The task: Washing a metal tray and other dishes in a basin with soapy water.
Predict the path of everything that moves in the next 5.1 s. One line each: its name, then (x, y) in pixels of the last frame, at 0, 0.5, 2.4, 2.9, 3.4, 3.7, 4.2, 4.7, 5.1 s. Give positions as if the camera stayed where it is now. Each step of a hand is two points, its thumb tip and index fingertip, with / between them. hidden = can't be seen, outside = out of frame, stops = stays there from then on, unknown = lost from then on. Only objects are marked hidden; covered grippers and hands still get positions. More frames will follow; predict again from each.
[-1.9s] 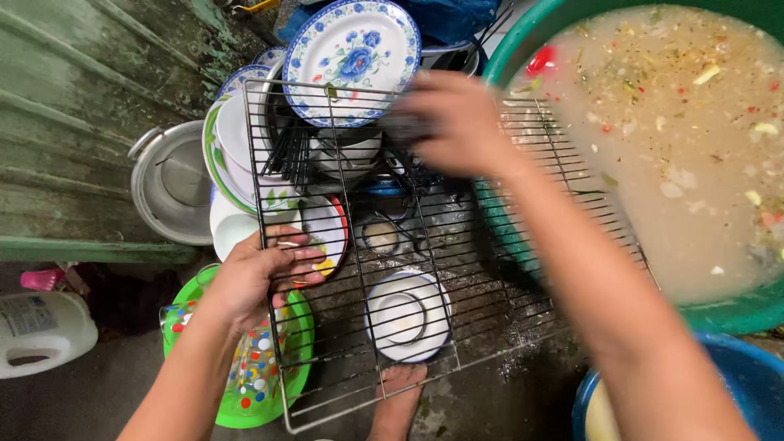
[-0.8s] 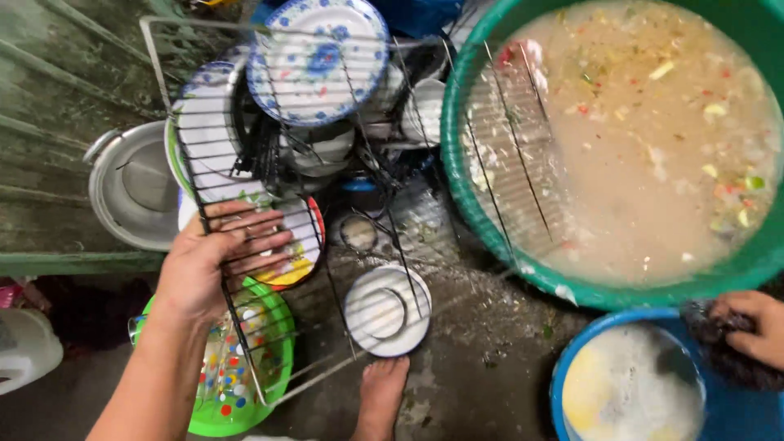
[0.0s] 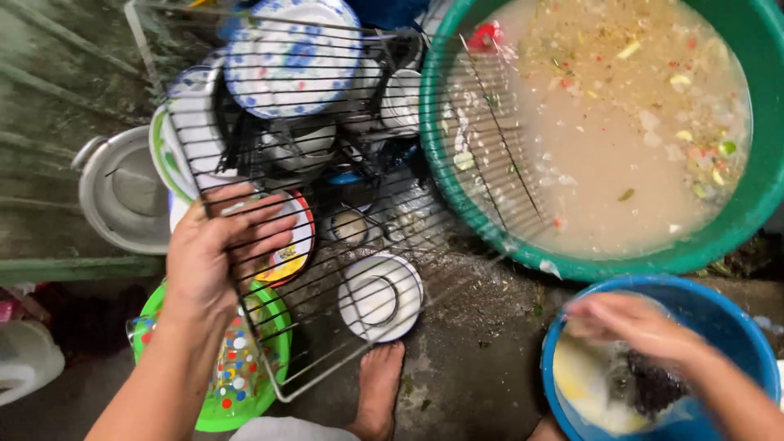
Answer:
metal wire rack: (337, 184) (403, 175) outside outside stops
small blue plastic basin: (659, 367) (659, 367) (659, 367) (659, 367) (685, 421) (644, 409) (606, 417) stops
left hand: (242, 219)/(247, 186) (194, 245)/(205, 210) outside unknown
right hand: (593, 304)/(573, 310) (546, 151)/(520, 139) outside outside (768, 411)/(771, 391) (734, 356)/(736, 338) (633, 261)/(652, 240) (701, 248)/(778, 250) (709, 244)/(761, 251)

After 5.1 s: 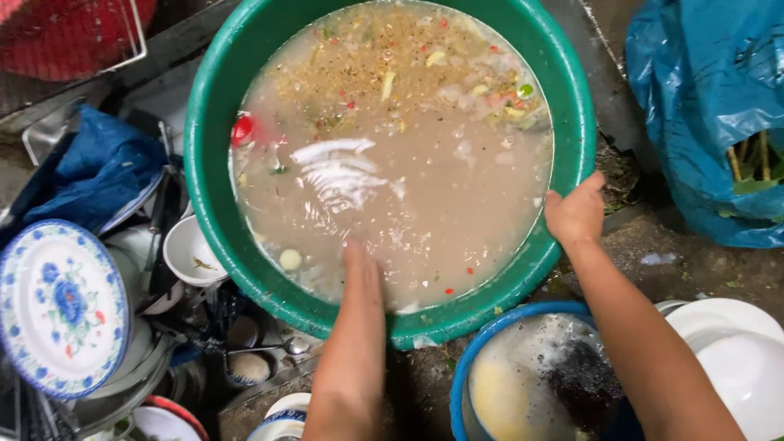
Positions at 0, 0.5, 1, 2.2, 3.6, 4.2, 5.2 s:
dark steel wool scrubber: (583, 377) (583, 377) (583, 377) (589, 388) (464, 243) (333, 289) (449, 234)
rectangular metal tray: hidden (371, 241) (318, 250) (278, 312) (451, 346) (385, 334) (366, 329)
small blue plastic basin: (557, 394) (557, 394) (580, 424) outside stops
left hand: (359, 224)/(365, 216) (335, 232)/(331, 244) (256, 245)/(247, 268) (177, 396)/(146, 398) (327, 365)/(326, 326) (329, 389)/(301, 357) (332, 406)/(293, 366)
right hand: (550, 195)/(594, 178) (547, 194)/(600, 172) (560, 344)/(560, 330) (602, 391)/(606, 359) (463, 282)/(479, 237) (349, 310)/(288, 287) (432, 269)/(430, 219)

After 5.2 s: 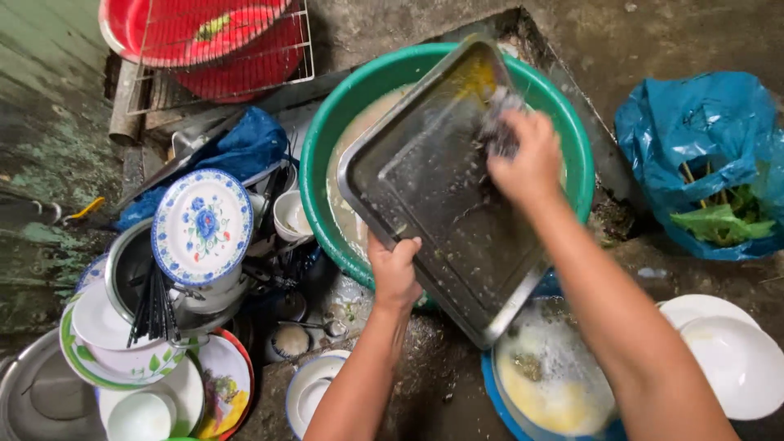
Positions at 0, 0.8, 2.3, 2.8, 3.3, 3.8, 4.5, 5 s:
dark steel wool scrubber: (500, 129) (491, 169) (433, 117) (569, 165) (620, 164) (691, 90) (491, 255) (509, 224)
rectangular metal tray: (447, 190) (424, 149) (470, 211) (439, 159) (449, 136) (517, 241) (530, 272) (535, 278)
left hand: (416, 244)/(400, 212) (404, 239)/(384, 201) (402, 246)/(400, 210) (380, 235)/(363, 207) (313, 220)/(284, 175) (409, 238)/(412, 228) (438, 294)/(432, 276) (443, 296)/(438, 280)
right hand: (487, 160)/(492, 122) (490, 189)/(499, 154) (457, 145)/(451, 121) (545, 177)/(554, 159) (607, 186)/(612, 157) (699, 127)/(691, 96) (497, 275)/(488, 240) (512, 237)/(506, 219)

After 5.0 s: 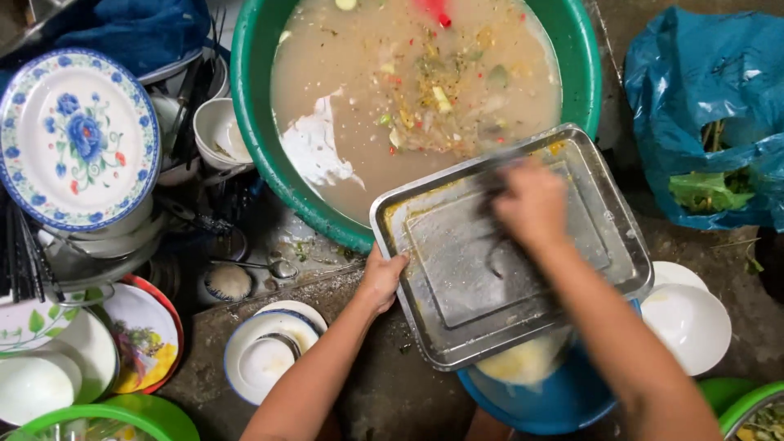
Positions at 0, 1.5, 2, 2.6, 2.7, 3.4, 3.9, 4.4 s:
dark steel wool scrubber: (500, 186) (450, 212) (471, 213) (451, 216) (492, 191) (405, 237) (392, 245) (440, 230)
rectangular metal tray: (511, 245) (502, 264) (501, 274) (501, 266) (500, 260) (512, 270) (508, 277) (505, 271)
right hand: (500, 202)/(498, 180) (470, 218)/(464, 194) (491, 217)/(489, 199) (467, 223)/(464, 198) (491, 202)/(495, 177) (414, 245)/(400, 228) (408, 253)/(398, 233) (444, 236)/(441, 220)

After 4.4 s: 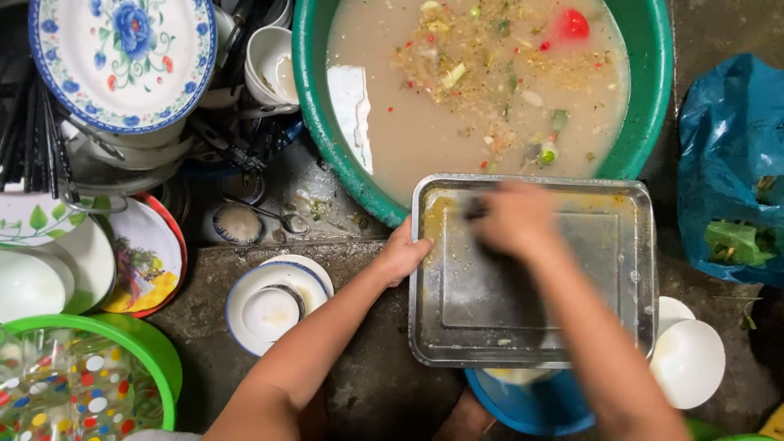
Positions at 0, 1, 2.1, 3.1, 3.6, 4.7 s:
dark steel wool scrubber: (480, 214) (435, 207) (546, 197) (581, 196) (420, 173) (670, 258)
rectangular metal tray: (533, 271) (540, 256) (528, 256) (523, 258) (528, 264) (565, 136)
left hand: (431, 239)/(430, 215) (434, 244)/(426, 191) (422, 242)/(416, 190) (422, 242)/(419, 190) (417, 236)/(419, 201) (428, 191)/(425, 156)
right hand: (483, 221)/(483, 204) (438, 222)/(433, 197) (548, 202)/(547, 168) (577, 196)/(587, 179) (435, 183)/(420, 153) (671, 260)/(713, 245)

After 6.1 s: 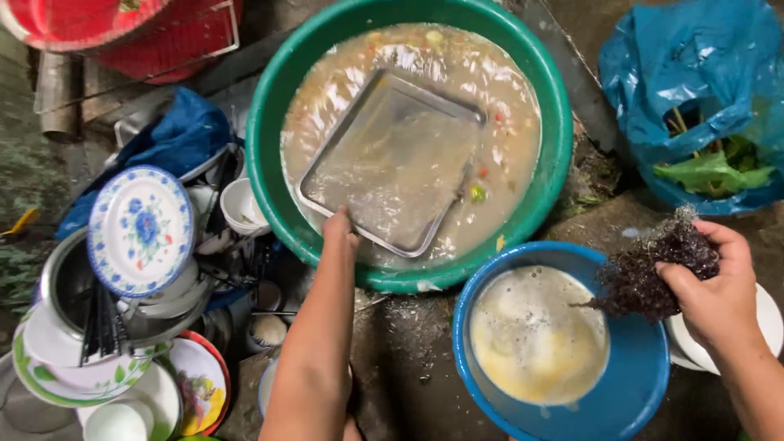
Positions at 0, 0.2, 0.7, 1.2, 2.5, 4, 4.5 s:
dark steel wool scrubber: (655, 269) (640, 278) (563, 314) (551, 296) (333, 168) (360, 221) (306, 197)
rectangular metal tray: (394, 159) (359, 153) (308, 118) (318, 153) (435, 150) (406, 138) (436, 164)
left hand: (348, 204)/(350, 205) (321, 181)/(311, 166) (243, 152)/(234, 137) (235, 204)/(233, 184) (322, 218)/(357, 191) (335, 229)/(342, 208) (374, 246)/(350, 212)
right hand: (663, 265)/(693, 237) (646, 274)/(675, 243) (561, 342)/(557, 299) (534, 327)/(544, 300) (338, 191)/(347, 142) (373, 244)/(364, 209) (314, 190)/(297, 176)

